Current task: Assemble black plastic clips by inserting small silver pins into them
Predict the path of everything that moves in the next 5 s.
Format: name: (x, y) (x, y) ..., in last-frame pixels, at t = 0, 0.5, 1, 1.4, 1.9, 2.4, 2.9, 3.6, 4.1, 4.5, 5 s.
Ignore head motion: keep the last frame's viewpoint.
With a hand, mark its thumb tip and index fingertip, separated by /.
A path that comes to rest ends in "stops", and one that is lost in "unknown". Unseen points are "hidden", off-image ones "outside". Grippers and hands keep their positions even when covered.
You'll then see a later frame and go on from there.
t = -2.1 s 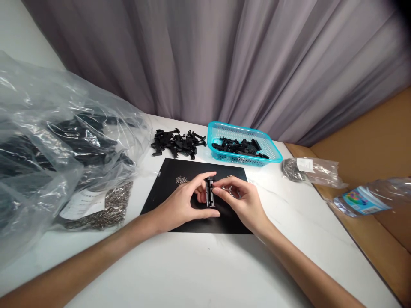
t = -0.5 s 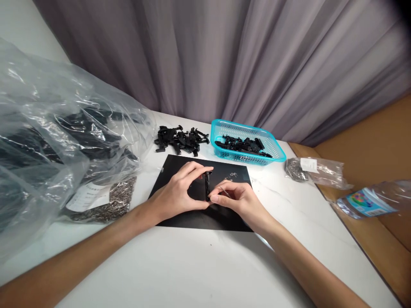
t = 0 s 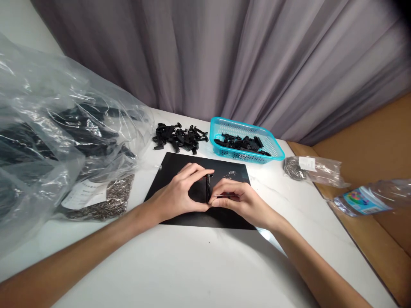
thin silver metal tool: (222, 197) (223, 196) (222, 195) (222, 202) (223, 199) (229, 187) (221, 198) (216, 198) (254, 168) hidden hidden
left hand: (205, 201)/(216, 173) (206, 199)/(216, 173) (208, 199)/(217, 172) (207, 202)/(218, 176) (205, 199)/(218, 179) (213, 202)/(214, 176) (211, 202)/(215, 176) (206, 199)/(208, 178) (214, 201)/(211, 179) stops
right hand: (212, 202)/(211, 206) (211, 200)/(212, 203) (212, 199)/(213, 204) (215, 207)/(210, 210) (209, 205)/(215, 204) (227, 179)/(218, 186) (228, 187)/(220, 200) (225, 192)/(214, 202) (258, 160)/(245, 171) (223, 181)/(223, 170) (233, 172)/(230, 175)

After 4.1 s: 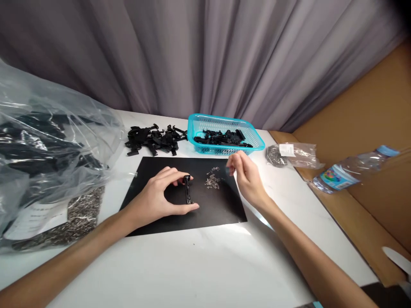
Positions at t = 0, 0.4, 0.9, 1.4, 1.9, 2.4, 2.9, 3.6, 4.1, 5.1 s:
black plastic clip: (187, 190) (188, 190) (188, 192) (191, 199) (191, 200) (192, 202) stops
thin silver metal tool: (231, 165) hidden hidden hidden (208, 192) (210, 195) (211, 200) (202, 203) (202, 202) hidden
left hand: (196, 205)/(191, 182) (196, 204)/(191, 180) (196, 205)/(192, 181) (197, 215)/(197, 187) (197, 218)/(198, 185) (198, 221)/(199, 188) (198, 221)/(196, 190) (199, 219)/(196, 196) (196, 217)/(196, 195) (197, 221)/(198, 196)
right hand: (233, 157)/(224, 170) (205, 183)/(204, 171) (213, 172)/(211, 175) (206, 184)/(204, 185) (204, 190)/(200, 188) (206, 190)/(200, 192) (203, 191)/(197, 185) (202, 193)/(188, 179) (202, 191)/(192, 187) (202, 187)/(204, 179)

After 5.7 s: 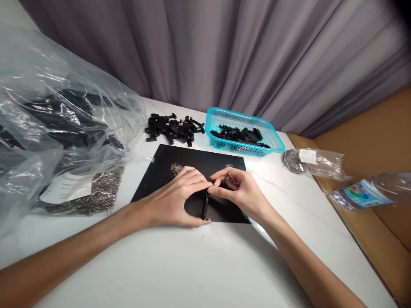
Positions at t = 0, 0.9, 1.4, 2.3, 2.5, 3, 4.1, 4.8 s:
black plastic clip: (205, 204) (207, 198) (205, 199) (200, 175) (217, 134) hidden hidden hidden
black plastic clip: hidden hidden hidden hidden hidden (146, 135) (166, 155) (186, 169)
thin silver metal tool: hidden (219, 181) (215, 185) (203, 183) (203, 178) (205, 169) (199, 182) (218, 171)
left hand: (208, 220)/(210, 199) (212, 219)/(214, 187) (209, 217)/(213, 190) (200, 189)/(207, 157) (182, 156)/(178, 133) (155, 147)/(156, 142) (176, 153)/(171, 155) (196, 170)/(204, 168)
right hand: (207, 189)/(212, 181) (228, 170)/(220, 181) (223, 176)/(211, 188) (200, 185)/(202, 193) (218, 142)/(217, 150) (203, 164)/(204, 166) (197, 182)/(193, 185) (214, 170)/(213, 174)

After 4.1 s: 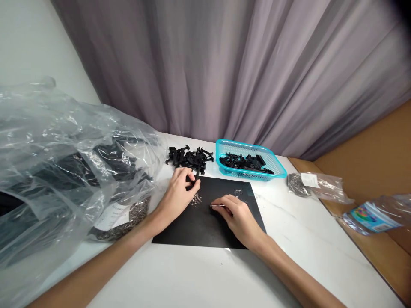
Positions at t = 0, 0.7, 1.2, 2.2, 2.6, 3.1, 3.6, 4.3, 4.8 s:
black plastic clip: (189, 182) (207, 194) (217, 197) (217, 199) (219, 203) (221, 205) (219, 209) (214, 199) (212, 201)
thin silver metal tool: (218, 205) (234, 196) hidden hidden hidden (233, 213) (230, 211) (228, 208) (225, 212)
left hand: (198, 180)/(193, 182) (216, 195)/(222, 193) (223, 207)/(219, 192) (217, 210)/(224, 182) (218, 214)/(228, 187) (218, 214)/(231, 189) (217, 213)/(229, 195) (215, 209)/(220, 185) (214, 210)/(217, 189)
right hand: (216, 206)/(212, 209) (231, 195)/(230, 198) (227, 198)/(220, 197) (222, 209)/(220, 210) (225, 214)/(222, 219) (225, 217)/(223, 221) (219, 218)/(225, 221) (233, 198)/(228, 208) (231, 206)/(222, 214)

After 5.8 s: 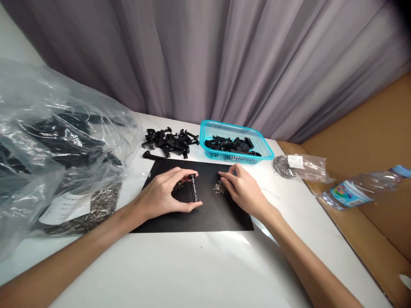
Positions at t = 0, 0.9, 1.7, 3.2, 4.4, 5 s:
black plastic clip: (193, 188) (197, 195) (201, 200) (202, 201) stops
left hand: (198, 200)/(199, 175) (200, 211)/(202, 184) (204, 220)/(203, 189) (206, 220)/(202, 188) (206, 221)/(203, 190) (205, 222)/(203, 193)
right hand: (224, 178)/(220, 174) (210, 192)/(204, 190) (211, 189)/(209, 190) (208, 189)/(204, 191) (204, 188)/(208, 185) (201, 189)/(208, 189)

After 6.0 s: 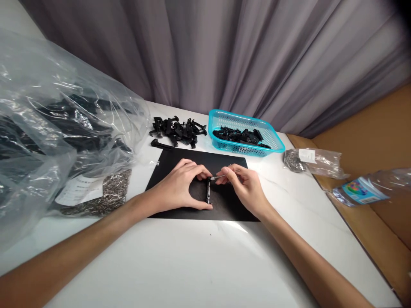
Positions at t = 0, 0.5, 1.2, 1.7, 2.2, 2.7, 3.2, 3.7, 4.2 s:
black plastic clip: (209, 191) (208, 191) (213, 162) hidden hidden hidden hidden hidden hidden
black plastic clip: (162, 146) (162, 146) (162, 146) (161, 142) (163, 143) (163, 142) (201, 168) (218, 175) (217, 194)
left hand: (212, 210)/(209, 182) (211, 208)/(209, 181) (199, 172)/(196, 153) (164, 151)/(171, 149) (166, 150)/(174, 149) (168, 148)/(169, 149) (203, 156)/(192, 161) (214, 177)/(199, 175) (217, 215)/(223, 185)
right hand: (223, 170)/(218, 178) (221, 171)/(213, 180) (218, 170)/(214, 160) (238, 156)/(233, 157) (242, 179)/(230, 175) (244, 169)/(238, 170) (243, 171)/(234, 173) (228, 180)/(224, 174) (220, 186)/(217, 186)

